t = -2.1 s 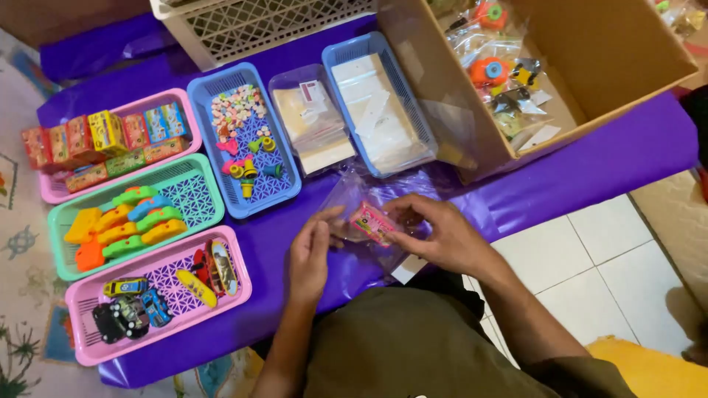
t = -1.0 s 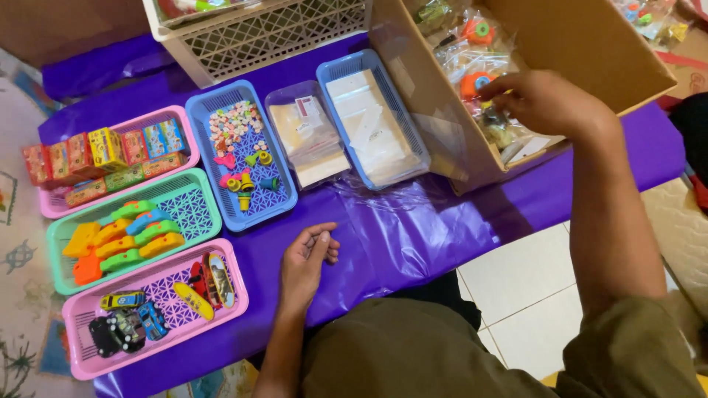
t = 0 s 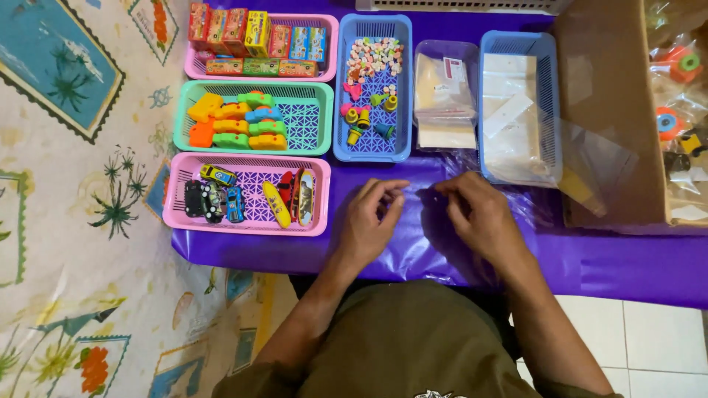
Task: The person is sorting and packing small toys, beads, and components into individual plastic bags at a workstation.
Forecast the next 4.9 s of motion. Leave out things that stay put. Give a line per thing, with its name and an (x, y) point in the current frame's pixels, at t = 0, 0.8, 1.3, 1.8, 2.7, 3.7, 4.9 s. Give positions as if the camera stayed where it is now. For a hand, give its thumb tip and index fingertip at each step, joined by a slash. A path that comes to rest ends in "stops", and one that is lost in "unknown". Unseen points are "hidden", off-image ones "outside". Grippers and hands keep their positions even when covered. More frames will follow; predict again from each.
small empty clear plastic bag: hidden hidden hidden (414, 189) (401, 211) (416, 218) (409, 219)
left hand: (401, 197)/(406, 180) (389, 210)/(392, 201) (389, 211)/(393, 200) (399, 209)/(390, 165) (393, 217)/(369, 171) (403, 225)/(391, 192) (399, 228)/(389, 198)
right hand: (451, 198)/(437, 190) (439, 117)/(435, 117) (431, 120)/(432, 115) (445, 170)/(438, 168) (432, 214)/(432, 200) (428, 224)/(430, 208) (416, 224)/(426, 199)

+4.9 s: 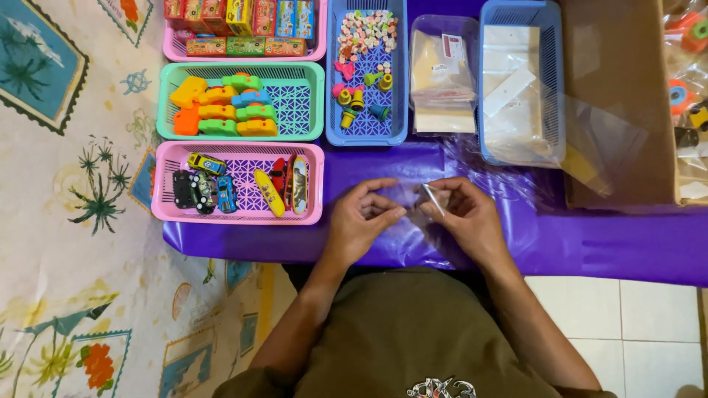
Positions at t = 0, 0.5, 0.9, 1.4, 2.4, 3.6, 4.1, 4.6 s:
small empty clear plastic bag: (415, 203) (393, 217) (401, 200) stops
yellow toy stamp: (386, 82) (386, 82) (386, 82) hidden hidden (424, 219) (417, 220) (416, 221)
left hand: (404, 213)/(394, 182) (385, 217)/(374, 176) (388, 214)/(387, 181) (391, 204)/(380, 171) (388, 202)/(384, 177) (418, 217)/(422, 200) (412, 215)/(413, 191) (413, 218)/(411, 186)
right hand: (422, 209)/(433, 183) (416, 205)/(422, 183) (429, 185)/(420, 164) (387, 82)/(379, 66) (373, 125)/(369, 109) (413, 227)/(425, 205) (425, 215)/(419, 204) (418, 216)/(419, 206)

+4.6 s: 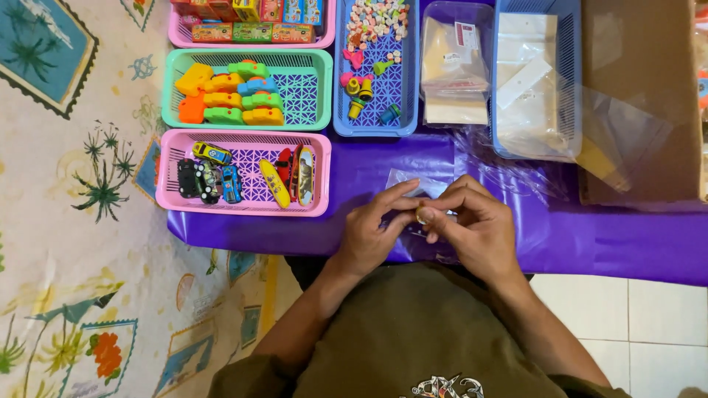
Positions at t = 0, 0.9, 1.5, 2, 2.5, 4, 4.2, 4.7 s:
yellow stamp cap: hidden hidden (433, 219) (433, 208) stops
left hand: (420, 212)/(419, 179) (420, 213)/(417, 176) (427, 219)/(425, 198) (422, 215)/(420, 193) (420, 212)/(421, 198) (422, 212)/(418, 189) (421, 213)/(420, 198) (420, 212)/(419, 197)

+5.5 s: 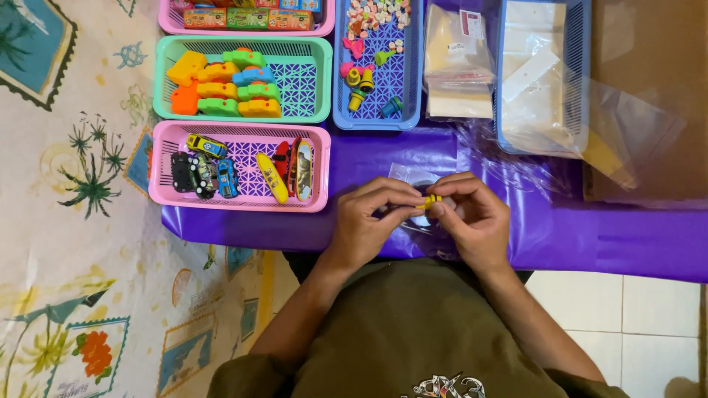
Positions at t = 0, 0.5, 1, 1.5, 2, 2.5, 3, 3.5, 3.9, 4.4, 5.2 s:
left hand: (424, 207)/(425, 200) (421, 205)/(422, 190) (421, 204)/(419, 189) (424, 206)/(421, 182) (425, 211)/(421, 192) (425, 214)/(421, 189) (410, 205)/(431, 195) stops
right hand: (433, 203)/(438, 191) (434, 204)/(441, 188) (432, 210)/(437, 189) (430, 208)/(435, 188) (431, 210)/(435, 189) (438, 207)/(440, 190) (458, 210)/(451, 194) stops

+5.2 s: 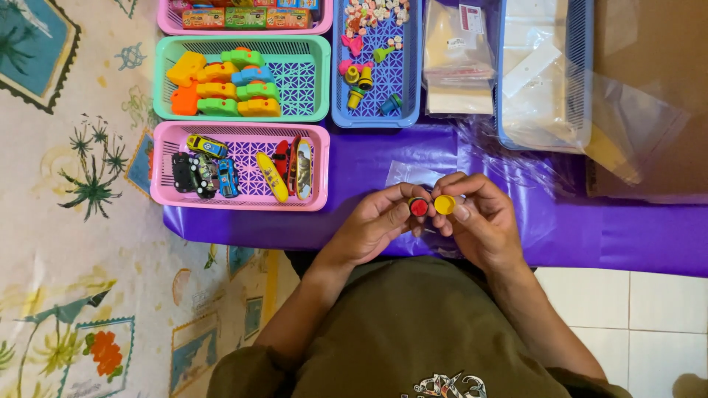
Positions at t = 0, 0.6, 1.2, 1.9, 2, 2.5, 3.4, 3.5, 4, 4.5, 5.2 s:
yellow toy stamp: (418, 207) (419, 206) (418, 205) (419, 204) (420, 203) (420, 202) (418, 201) (419, 201) (419, 202) (421, 202) (412, 190)
yellow stamp cap: (445, 205) (444, 204) (445, 204) (443, 205) (441, 205) (439, 202) (433, 201) (433, 201) (432, 203) (433, 202) (425, 191)
left hand: (411, 207)/(430, 195) (411, 207)/(430, 195) (411, 208)/(429, 194) (413, 207)/(429, 193) (414, 204)/(429, 190) (416, 205)/(427, 186) (426, 208)/(423, 187) (427, 208)/(424, 187) (427, 209)/(424, 190) (430, 209)/(427, 189) (421, 195)/(418, 174)
right hand: (458, 206)/(447, 190) (458, 206)/(447, 191) (457, 207)/(447, 191) (454, 210)/(447, 191) (450, 210)/(445, 190) (447, 207)/(444, 190) (436, 211)/(440, 190) (436, 211)/(440, 190) (432, 211)/(436, 192) (428, 211)/(434, 194) (427, 205)/(431, 176)

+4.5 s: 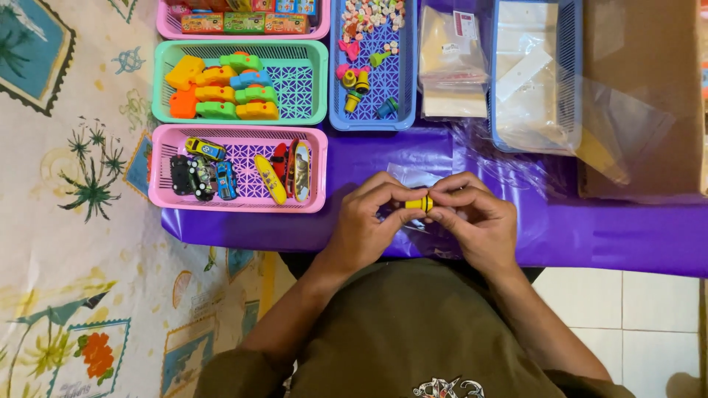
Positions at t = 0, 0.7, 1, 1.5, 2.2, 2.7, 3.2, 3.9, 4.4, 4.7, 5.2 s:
yellow toy stamp: (417, 203) (409, 192) (388, 169) (382, 165) stops
blue toy stamp with green cap: (387, 108) (387, 108) (387, 108) (381, 108) (411, 169) (429, 191) stops
left hand: (426, 209)/(424, 190) (417, 197)/(414, 176) (391, 174)/(391, 160) (381, 169)/(386, 153) (408, 177)/(402, 146) (430, 199)/(421, 181) (434, 199)/(429, 179) (428, 201)/(428, 182) stops
right hand: (424, 212)/(430, 195) (424, 206)/(427, 178) (434, 178)/(429, 162) (392, 112)/(386, 104) (408, 180)/(410, 153) (439, 201)/(443, 175) (436, 205)/(444, 183) (436, 204)/(442, 182) stops

